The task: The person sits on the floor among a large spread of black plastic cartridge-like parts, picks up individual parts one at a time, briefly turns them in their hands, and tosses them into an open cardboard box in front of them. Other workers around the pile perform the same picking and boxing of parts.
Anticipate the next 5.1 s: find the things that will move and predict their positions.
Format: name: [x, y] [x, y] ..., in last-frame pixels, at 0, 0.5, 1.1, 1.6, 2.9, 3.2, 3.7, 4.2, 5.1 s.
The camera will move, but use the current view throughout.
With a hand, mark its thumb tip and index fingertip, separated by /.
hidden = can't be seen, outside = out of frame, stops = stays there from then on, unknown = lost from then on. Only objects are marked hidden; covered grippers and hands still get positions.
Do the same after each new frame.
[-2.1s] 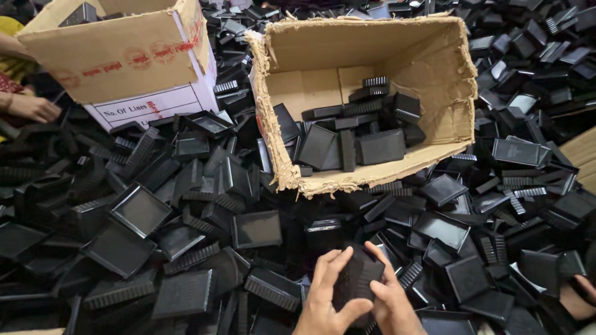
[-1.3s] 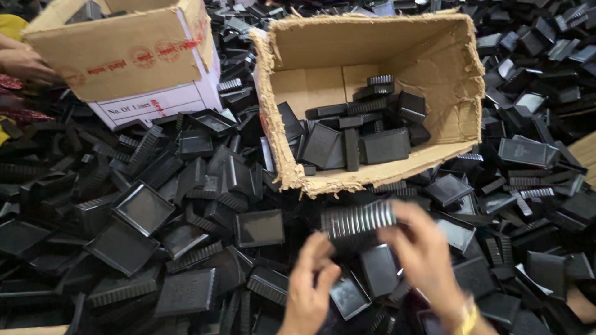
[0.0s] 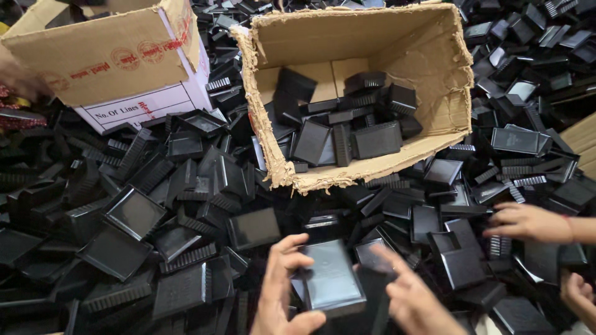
black ribbed plastic case: [332, 276] [351, 287] [326, 153] [311, 140] stops
black ribbed plastic case: hidden hidden [456, 317] outside outside outside [515, 130] [443, 153] [443, 153]
left hand: [326, 317]/[312, 261] [359, 328]/[335, 263] [350, 232]/[361, 220] outside/[397, 307] outside outside outside outside outside
right hand: [394, 290]/[375, 252] [370, 295]/[362, 258] [476, 304]/[465, 276] outside/[494, 318] outside/[445, 328] outside [559, 201]/outside outside outside

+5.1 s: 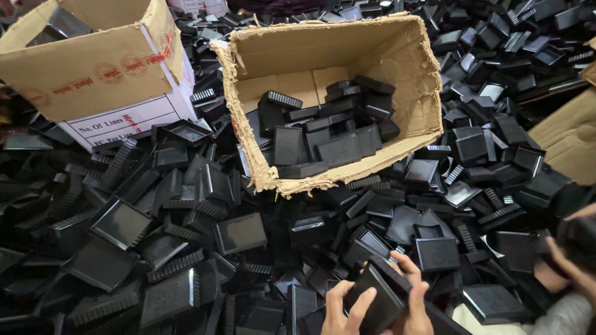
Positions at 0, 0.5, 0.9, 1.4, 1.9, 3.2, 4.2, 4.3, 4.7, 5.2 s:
black ribbed plastic case: [376, 296] [389, 302] [392, 299] [377, 287] [306, 96] [306, 96] hidden hidden hidden hidden
black ribbed plastic case: hidden hidden hidden hidden hidden outside [327, 33] [342, 27] stops
black ribbed plastic case: hidden hidden hidden hidden hidden hidden hidden hidden [351, 305] [432, 314]
left hand: [391, 328]/[371, 290] [386, 317]/[387, 310] [394, 306]/[396, 296] [369, 303]/[351, 273] [379, 313]/[361, 272] outside/[421, 315] [378, 325]/[379, 299] [386, 325]/[381, 296] [368, 304]/[342, 284] outside/[400, 305]
right hand: [428, 284]/[393, 257] [453, 315]/[405, 279] [431, 289]/[398, 270] [396, 282]/[386, 255] [409, 292]/[408, 251] outside/[435, 290] [433, 288]/[407, 256] [445, 299]/[413, 266] [435, 334]/[411, 310] outside/[441, 257]

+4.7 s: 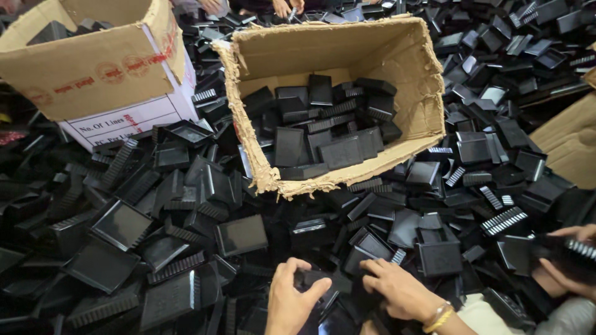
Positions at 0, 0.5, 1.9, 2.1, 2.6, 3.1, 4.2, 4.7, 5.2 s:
black ribbed plastic case: [312, 282] [365, 287] [368, 284] [368, 281] [352, 115] [352, 115] hidden hidden hidden
black ribbed plastic case: hidden hidden hidden hidden [368, 312] [373, 309] [358, 89] [373, 117] [373, 117]
black ribbed plastic case: hidden hidden hidden hidden hidden hidden hidden [279, 265] [354, 310]
left hand: [329, 284]/[310, 269] [362, 321]/[350, 283] [357, 301]/[333, 268] [354, 297]/[331, 271] [371, 333]/[367, 292] [376, 334]/[359, 273] [329, 316]/[315, 288] [294, 289]/[257, 242] outside/[347, 286]
right hand: [386, 311]/[369, 292] [388, 310]/[387, 248] [386, 293]/[385, 269] [377, 289]/[381, 258] [370, 322]/[364, 282] [387, 300]/[371, 282] [349, 292]/[336, 276] [320, 329]/[326, 280] [383, 330]/[390, 242]

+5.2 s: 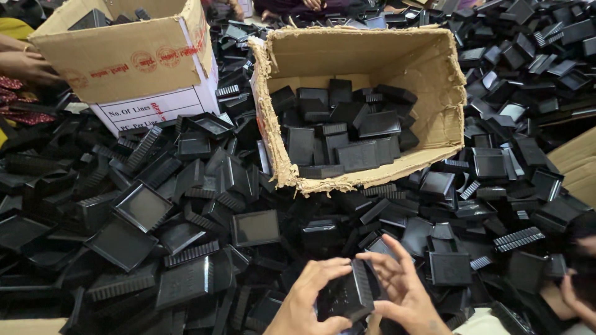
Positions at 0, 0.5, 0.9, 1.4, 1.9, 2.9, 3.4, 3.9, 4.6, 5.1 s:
black ribbed plastic case: [348, 292] [359, 287] [363, 268] [326, 96] [326, 96] hidden hidden hidden hidden hidden
black ribbed plastic case: hidden hidden hidden hidden [316, 272] [362, 281] [373, 292] [382, 301] [382, 277] [377, 279]
left hand: [344, 325]/[344, 268] [360, 328]/[356, 274] [343, 290]/[336, 259] [340, 309]/[338, 272] [333, 257]/[303, 242] [352, 307]/[331, 278] [365, 331]/[357, 281] outside/[371, 288] [367, 310]/[357, 273] [345, 290]/[340, 260]
right hand: [372, 309]/[386, 237] [378, 284]/[396, 234] [381, 268]/[377, 247] [418, 276]/[421, 231] [441, 294]/[447, 272] [393, 330]/[375, 264] [399, 331]/[396, 254] [390, 318]/[404, 250] [404, 280]/[402, 262] [388, 291]/[390, 271]

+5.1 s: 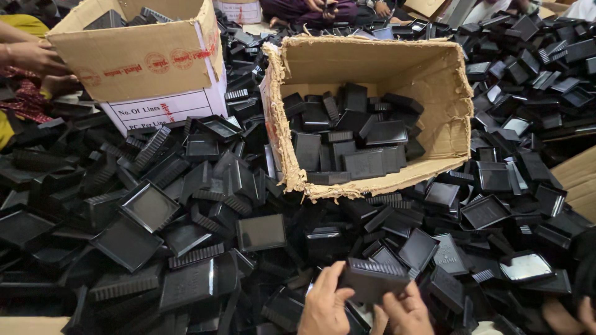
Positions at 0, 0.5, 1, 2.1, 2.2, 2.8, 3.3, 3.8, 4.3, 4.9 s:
black ribbed plastic case: [376, 281] [397, 100] [381, 105] hidden hidden hidden hidden hidden hidden hidden
black ribbed plastic case: hidden hidden [414, 251] [368, 277] [371, 278] [379, 286] [377, 269] [340, 97] [309, 158] [309, 158]
left hand: [347, 289]/[342, 260] [305, 263]/[296, 242] [273, 255]/[284, 210] [378, 301]/[356, 263] [380, 304]/[358, 263] [383, 323]/[372, 274] [366, 298]/[353, 272] [347, 301]/[350, 280] [343, 302]/[344, 296] [357, 317]/[358, 280]
right hand: [387, 295]/[389, 275] [400, 157]/[441, 108] [415, 264]/[425, 228] [391, 261]/[374, 256] [397, 257]/[363, 256] [413, 289]/[399, 260] [402, 264]/[386, 248] [434, 158]/[441, 145] [391, 245]/[391, 231] [452, 303]/[402, 274]

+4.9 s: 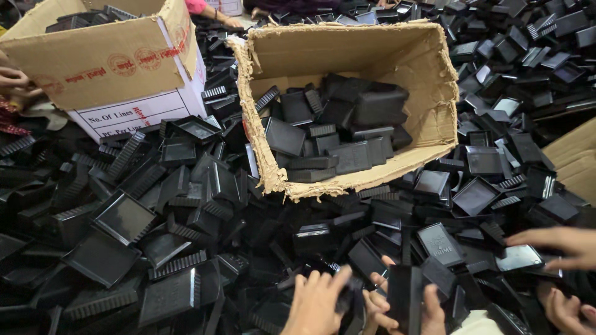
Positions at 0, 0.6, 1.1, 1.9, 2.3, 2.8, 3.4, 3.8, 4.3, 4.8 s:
black ribbed plastic case: [405, 296] [355, 291] [360, 291] [369, 286] [361, 279] [350, 196] [338, 92] stops
black plastic case half: hidden hidden hidden hidden hidden hidden [321, 272] [315, 266] [310, 260] [346, 290]
black plastic case half: hidden hidden hidden hidden hidden hidden hidden [386, 216] [390, 212] [359, 283]
left hand: [346, 307]/[345, 270] [367, 301]/[338, 271] [368, 322]/[356, 279] [362, 313]/[354, 277] [335, 287]/[328, 267] [337, 317]/[352, 291] [339, 284]/[308, 241] [337, 286]/[301, 240] [333, 283]/[299, 237] [360, 318]/[348, 271]
right hand: [437, 286]/[389, 260] [385, 278]/[363, 258] [384, 292]/[370, 259] [392, 278]/[376, 264] [374, 280]/[375, 258] [361, 258]/[368, 240] [342, 309]/[342, 277] [380, 230]/[387, 214] [381, 226]/[400, 215] [361, 319]/[363, 265]

